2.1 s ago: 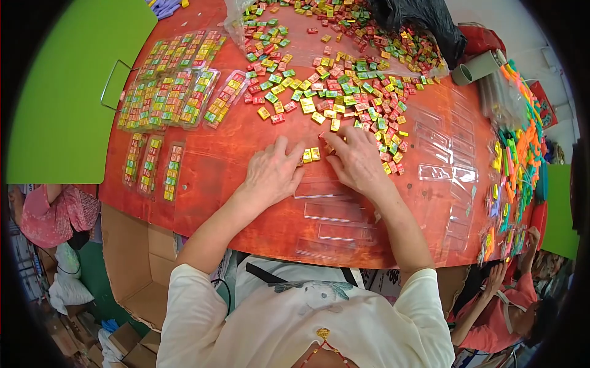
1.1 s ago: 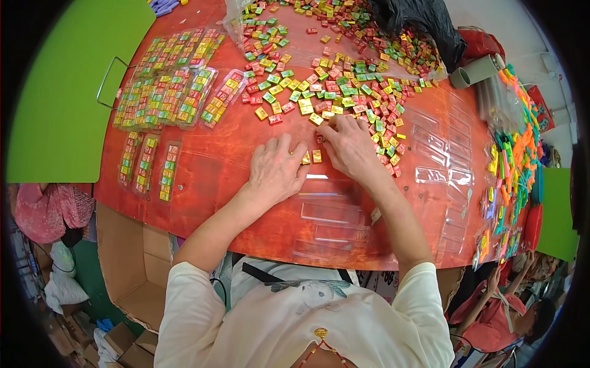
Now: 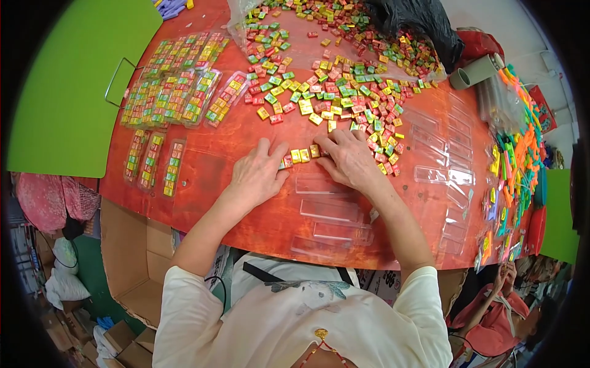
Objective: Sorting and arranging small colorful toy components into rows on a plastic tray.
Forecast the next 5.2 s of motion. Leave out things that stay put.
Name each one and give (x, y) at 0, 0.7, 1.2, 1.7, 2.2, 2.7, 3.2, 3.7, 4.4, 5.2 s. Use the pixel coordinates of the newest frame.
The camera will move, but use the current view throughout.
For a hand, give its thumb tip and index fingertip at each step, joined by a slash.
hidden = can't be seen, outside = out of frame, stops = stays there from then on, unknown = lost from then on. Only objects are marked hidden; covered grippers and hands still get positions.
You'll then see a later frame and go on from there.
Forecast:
left hand: (283, 174)/(282, 147) (292, 161)/(288, 147) (300, 155)/(295, 148) (305, 150)/(297, 145) (307, 150)/(298, 141) (308, 150)/(299, 143) (308, 150)/(300, 141) (308, 147)/(300, 140) (306, 153)/(301, 143) (288, 163)/(283, 145)
right hand: (322, 158)/(320, 142) (311, 131)/(319, 127) (312, 145)/(318, 142) (312, 138)/(322, 133) (319, 144)/(315, 133) (319, 147)/(318, 139) (320, 150)/(317, 138) (320, 146)/(323, 139) (338, 152)/(335, 143) (317, 157)/(321, 150)

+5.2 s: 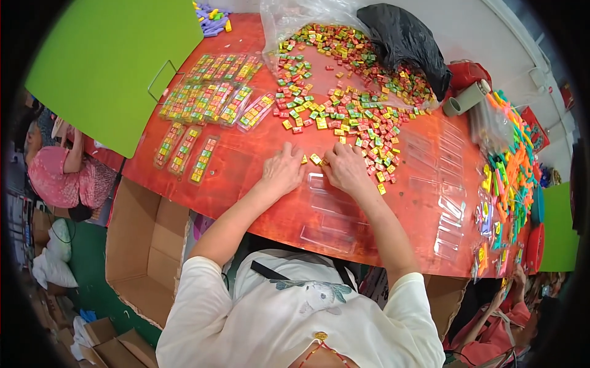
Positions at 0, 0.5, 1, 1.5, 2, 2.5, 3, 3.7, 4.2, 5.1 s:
green toy block: hidden hidden (284, 166) hidden hidden hidden hidden hidden (300, 173) hidden
red toy block: hidden hidden (290, 162) (291, 162) hidden hidden hidden hidden (307, 169) hidden
yellow toy block: (315, 159) (312, 158) (308, 160) (308, 160) (311, 162) (310, 162) (306, 164) (320, 170) (326, 170) hidden
yellow toy block: hidden hidden (318, 159) (318, 159) (322, 169) (318, 167) (314, 162) (328, 168) (345, 191) (348, 191)
left hand: (302, 169)/(299, 154) (296, 168)/(296, 155) (283, 173)/(283, 152) (289, 173)/(288, 155) (308, 169)/(306, 154) (305, 168)/(305, 155) (301, 171)/(299, 159) (313, 174)/(315, 163) (297, 179)/(303, 158) (320, 175)/(319, 165)
right hand: (326, 165)/(330, 159) (315, 160)/(315, 152) (306, 136)/(301, 127) (325, 149)/(330, 146) (327, 160)/(326, 152) (325, 169)/(316, 152) (320, 166)/(315, 150) (330, 174)/(328, 162) (346, 196)/(349, 187) (346, 159)/(347, 154)

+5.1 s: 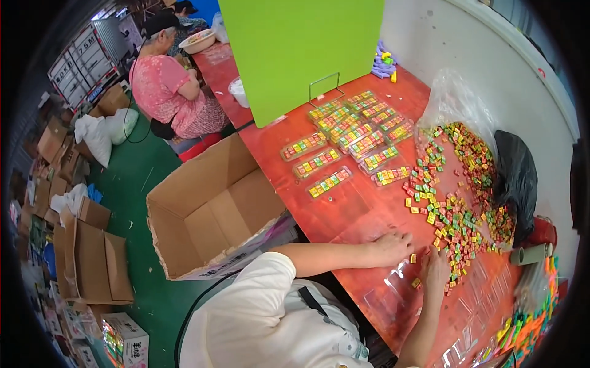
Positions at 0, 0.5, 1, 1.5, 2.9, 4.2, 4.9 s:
clear plastic tray: (416, 269) (416, 269) (416, 269) (416, 269) (416, 269) (421, 280) (422, 281)
yellow toy block: (393, 238) (393, 238) (393, 238) (386, 234) (378, 230) hidden hidden
left hand: (401, 256)/(406, 248) (386, 239)/(395, 229) (374, 236)/(387, 217) (374, 237)/(387, 218) (375, 231)/(384, 223) (399, 290)/(418, 281) (400, 281)/(417, 275)
right hand: (427, 256)/(430, 252) (416, 240)/(416, 235) (415, 251)/(419, 241) (394, 240)/(398, 228) (387, 240)/(392, 233) (424, 291)/(429, 283) (416, 291)/(420, 282)

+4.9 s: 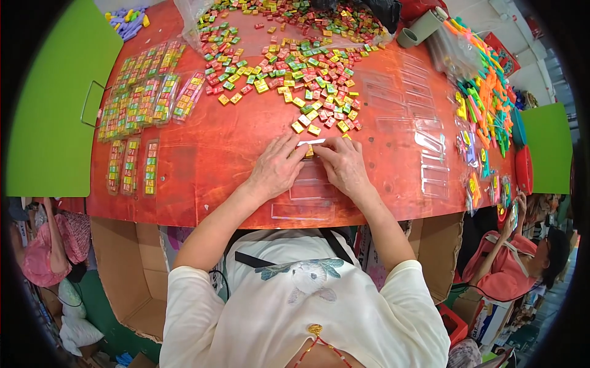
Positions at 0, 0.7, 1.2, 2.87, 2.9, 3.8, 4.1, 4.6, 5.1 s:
clear plastic tray: (309, 150) (309, 152) (297, 153) (301, 148) (298, 148) (147, 169) stops
red toy block: hidden (301, 154) (284, 154) hidden hidden hidden hidden hidden hidden
yellow toy block: hidden (309, 152) (292, 153) hidden hidden hidden hidden hidden hidden
left hand: (299, 165)/(306, 145) (299, 164)/(304, 134) (279, 170)/(279, 139) (295, 159)/(300, 139) (295, 157)/(301, 137) (179, 152)/(167, 134) (274, 119)/(287, 100) (281, 154)/(265, 135) (273, 155)/(271, 141)
right hand: (323, 158)/(316, 147) (323, 157)/(326, 141) (311, 163)/(307, 150) (325, 151)/(322, 142) (325, 151)/(322, 141) (323, 127)/(325, 110) (300, 116)/(297, 102) (294, 127)/(292, 115) (290, 146)/(289, 138)

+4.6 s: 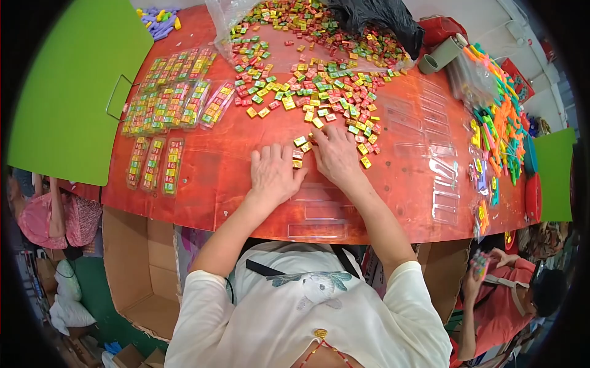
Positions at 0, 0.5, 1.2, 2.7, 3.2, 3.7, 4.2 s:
green toy block: (300, 141) (300, 141) (296, 149) (298, 151) (289, 156) stops
yellow toy block: hidden hidden hidden (313, 147) (297, 152) stops
left hand: (302, 171)/(288, 151) (294, 171)/(294, 157) (285, 172)/(277, 157) (297, 155)/(290, 148) (294, 163)/(284, 140) (278, 177)/(269, 156) (279, 164)/(271, 157)
right hand: (316, 146)/(315, 134) (311, 164)/(311, 156) (302, 152)/(303, 147) (317, 151)/(323, 142) (328, 161)/(332, 148) (314, 145)/(321, 144) (327, 166)/(331, 157)

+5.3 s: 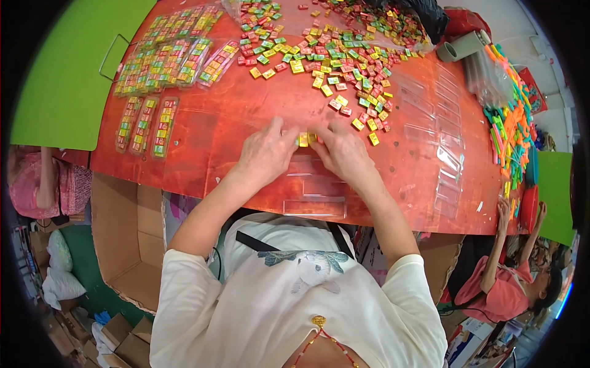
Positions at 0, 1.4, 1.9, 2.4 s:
clear plastic tray: (302, 166) (302, 166) (305, 158) (280, 154)
yellow toy block: (303, 140) (301, 153) (305, 155) (290, 148)
red toy block: hidden (321, 148) (320, 150) (305, 143)
left hand: (294, 146)/(294, 132) (306, 168)/(313, 153) (300, 160)/(305, 144) (284, 146)/(285, 121)
right hand: (314, 144)/(315, 134) (322, 153)/(330, 149) (323, 156)/(331, 153) (315, 142)/(317, 133)

